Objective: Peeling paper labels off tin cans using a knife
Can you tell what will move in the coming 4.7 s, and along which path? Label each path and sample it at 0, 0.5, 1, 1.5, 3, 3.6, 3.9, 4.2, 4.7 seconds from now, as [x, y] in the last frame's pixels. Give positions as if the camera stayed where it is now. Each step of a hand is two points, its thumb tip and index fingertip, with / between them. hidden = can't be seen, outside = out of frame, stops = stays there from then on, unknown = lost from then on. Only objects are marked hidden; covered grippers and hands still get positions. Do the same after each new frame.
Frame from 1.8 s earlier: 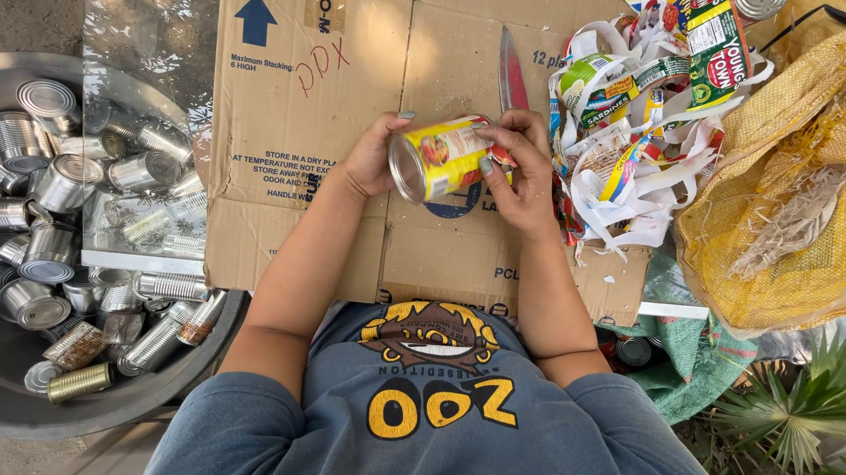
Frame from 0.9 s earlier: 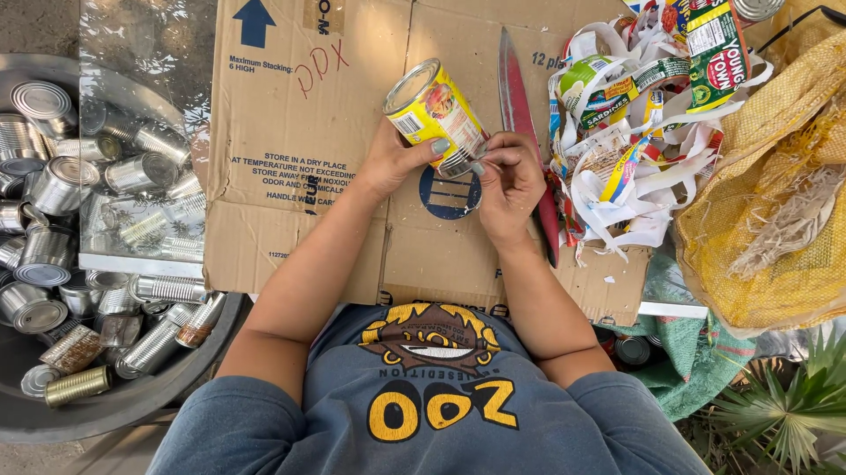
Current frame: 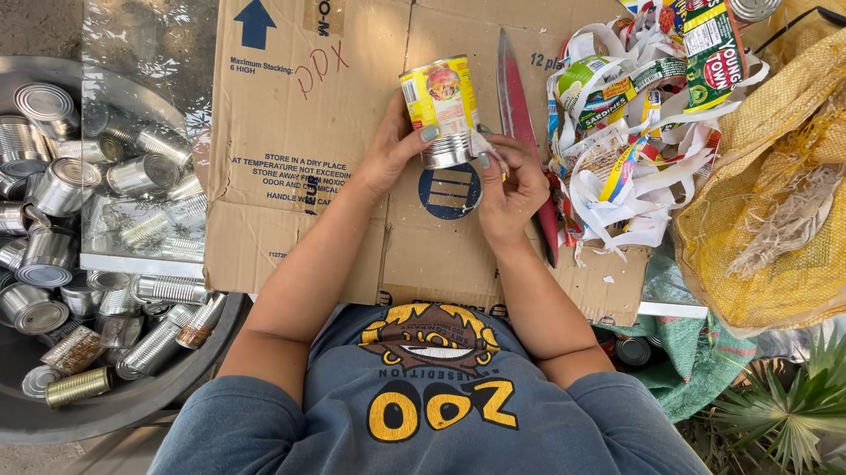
narrow red and yellow paper label strip: [486, 149] [482, 161] [482, 139] [439, 166] [473, 155] [445, 182] [511, 142] [513, 154] [502, 166]
left hand: [432, 138]/[429, 91] [446, 142]/[432, 107] [451, 146]/[427, 104] [451, 145]/[425, 105] [457, 152]/[433, 111] [449, 150]/[425, 103] [440, 144]/[425, 96] [437, 146]/[430, 100] [443, 138]/[432, 95]
right hand: [483, 158]/[490, 151] [463, 172]/[481, 156] [484, 152]/[485, 152] [441, 164]/[475, 135] [471, 158]/[475, 153] [451, 156]/[468, 145] [489, 145]/[494, 138] [484, 146]/[487, 137] [455, 157]/[490, 138]

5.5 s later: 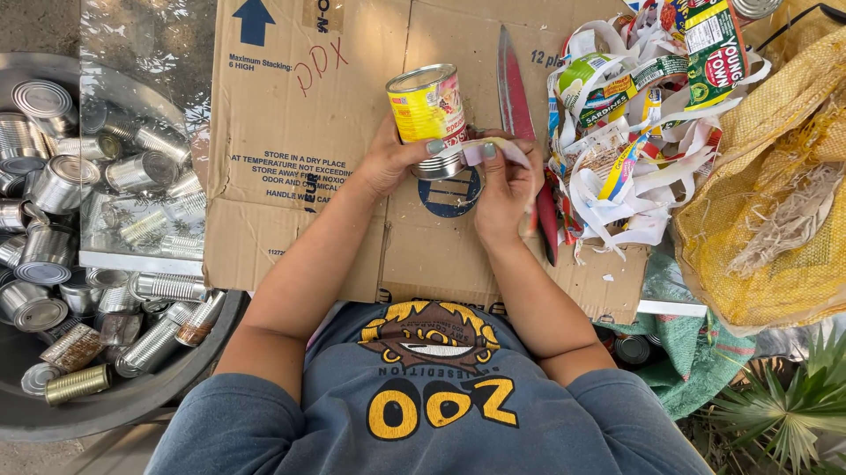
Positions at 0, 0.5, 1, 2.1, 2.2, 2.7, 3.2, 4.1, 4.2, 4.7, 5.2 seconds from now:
narrow red and yellow paper label strip: [504, 149] [517, 140] [514, 140] [523, 114] [525, 123] [521, 108] [513, 111] [513, 120] [513, 123] [506, 106] [502, 101]
left hand: [441, 151]/[433, 104] [441, 147]/[433, 100] [440, 146]/[430, 102] [422, 135]/[423, 97] [423, 135]/[424, 98] [432, 151]/[438, 109] [420, 145]/[434, 110] [426, 134]/[435, 103] stops
right hand: [492, 145]/[503, 150] [482, 145]/[490, 134] [493, 142]/[501, 137] [443, 159]/[473, 142] [459, 151]/[473, 146] [486, 151]/[495, 151] [474, 148]/[478, 149] [450, 149]/[478, 130] [470, 145]/[484, 133] [463, 146]/[478, 138] [466, 143]/[472, 138]

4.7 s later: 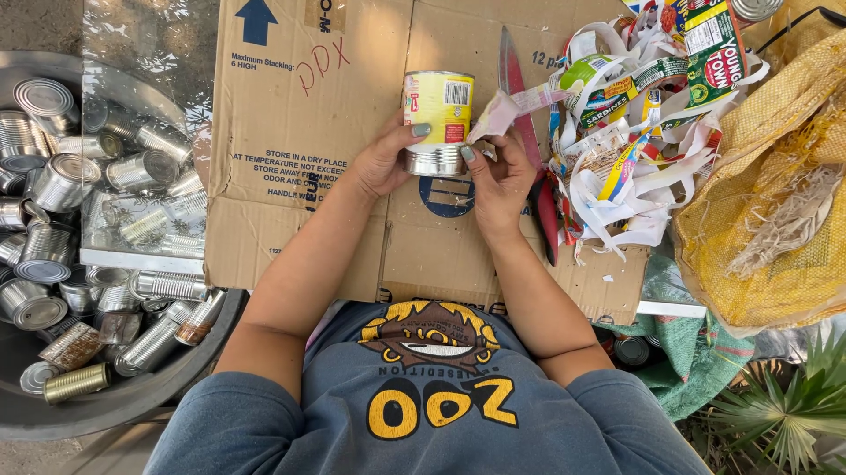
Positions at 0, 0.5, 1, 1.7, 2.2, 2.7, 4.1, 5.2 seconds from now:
tin can with yellow label: [438, 121] [440, 124] [439, 120] [447, 120] [449, 123] [449, 132] [445, 133] [455, 135]
narrow red and yellow paper label strip: [509, 107] [506, 102] [503, 100] [506, 97] [517, 101] [562, 57] [587, 57] [587, 57]
left hand: [426, 133]/[440, 103] [428, 135]/[440, 108] [425, 125]/[439, 104] [427, 114]/[446, 97] [426, 116]/[446, 96] [420, 119]/[446, 121] [456, 174]/[445, 123] [472, 174]/[452, 116]
right hand: [465, 147]/[481, 139] [469, 143]/[475, 139] [483, 139]/[475, 135] [488, 135]/[487, 136] [490, 137]/[497, 124] [466, 159]/[472, 116] [477, 149]/[482, 143] [496, 147]/[491, 146]

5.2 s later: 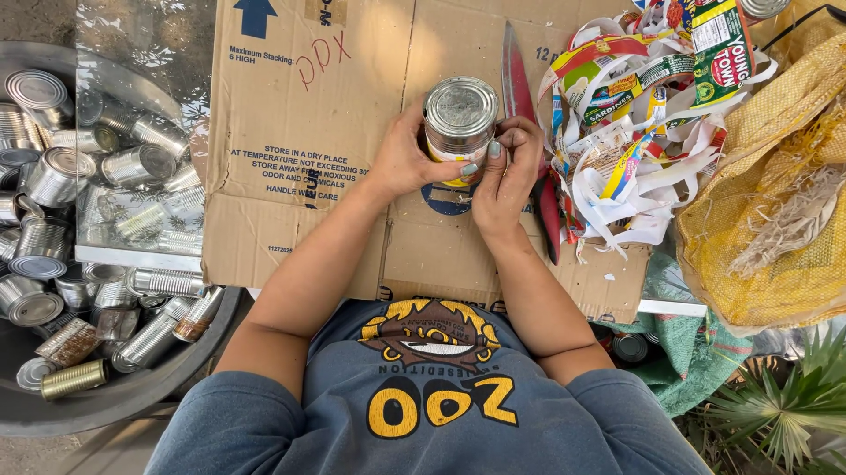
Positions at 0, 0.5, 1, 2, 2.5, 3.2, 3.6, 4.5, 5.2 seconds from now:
wide yellow Alaska paper label strip: hidden hidden hidden [500, 136] [503, 145] [504, 157] [501, 155] [512, 152] [524, 147]
left hand: [476, 170]/[456, 110] [471, 168]/[455, 115] [460, 170]/[455, 128] [465, 168]/[452, 106] [453, 168]/[446, 98] [456, 175]/[448, 85] [452, 165]/[448, 93] [455, 162]/[442, 91] [459, 167]/[444, 105]
right hand: [501, 142]/[496, 141] [495, 139]/[499, 142] [497, 135]/[499, 146] [504, 140]/[506, 146] [501, 148]/[509, 145] [488, 151]/[497, 153] [469, 159]/[497, 137] [474, 154]/[504, 130] [500, 147]/[505, 138]

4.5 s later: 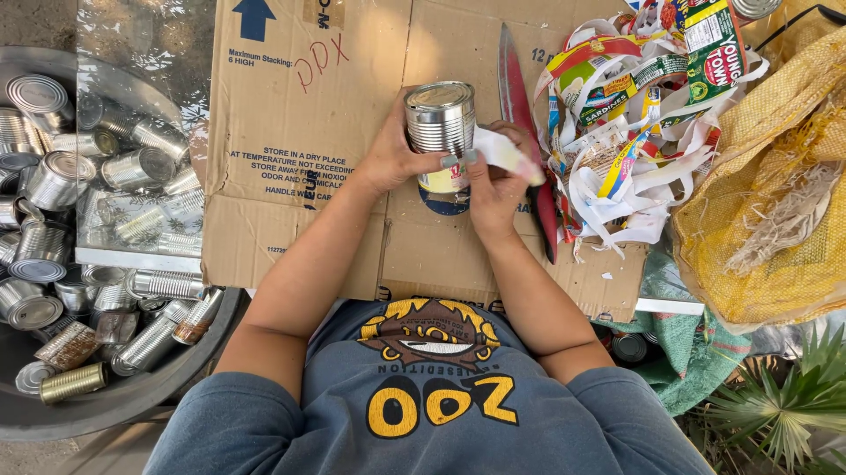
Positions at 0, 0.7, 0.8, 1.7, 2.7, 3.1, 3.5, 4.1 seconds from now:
wide yellow Alaska paper label strip: [506, 153] [518, 148] [520, 148] [523, 150] [524, 149] [535, 154] stops
left hand: [449, 164]/[436, 94] [454, 168]/[438, 108] [453, 167]/[438, 105] [453, 169]/[438, 99] [454, 171]/[443, 108] [455, 177]/[443, 112] [454, 176]/[444, 105] [452, 173]/[443, 116]
right hand: [469, 155]/[497, 131] [494, 148]/[499, 139] [486, 143]/[492, 133] [478, 148]/[492, 136] [481, 137]/[494, 121] [495, 145]/[509, 127] [487, 135]/[502, 119] [493, 144]/[514, 126]

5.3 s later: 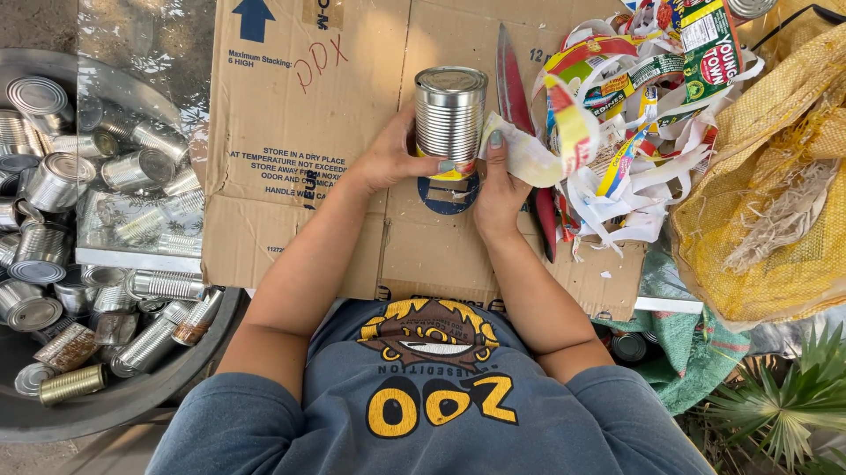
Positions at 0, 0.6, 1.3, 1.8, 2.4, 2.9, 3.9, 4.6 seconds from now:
tin can with yellow label: [449, 121] [446, 116] [443, 116] [441, 116] [442, 116] [439, 113] stops
wide yellow Alaska paper label strip: [553, 148] [560, 152] [548, 158] [522, 138] [519, 133] [544, 129] [517, 150] [543, 136]
left hand: [453, 172]/[445, 115] [451, 168]/[445, 111] [447, 168]/[442, 112] [442, 167]/[441, 115] [441, 167]/[442, 111] [433, 166]/[440, 113] [441, 166]/[441, 112] [451, 169]/[445, 108]
right hand: [493, 142]/[510, 127] [498, 137]/[510, 126] [477, 141]/[505, 122] [482, 140]/[504, 122] [480, 140]/[496, 127] [465, 142]/[499, 120] [481, 134]/[492, 127] [495, 128]/[514, 113]

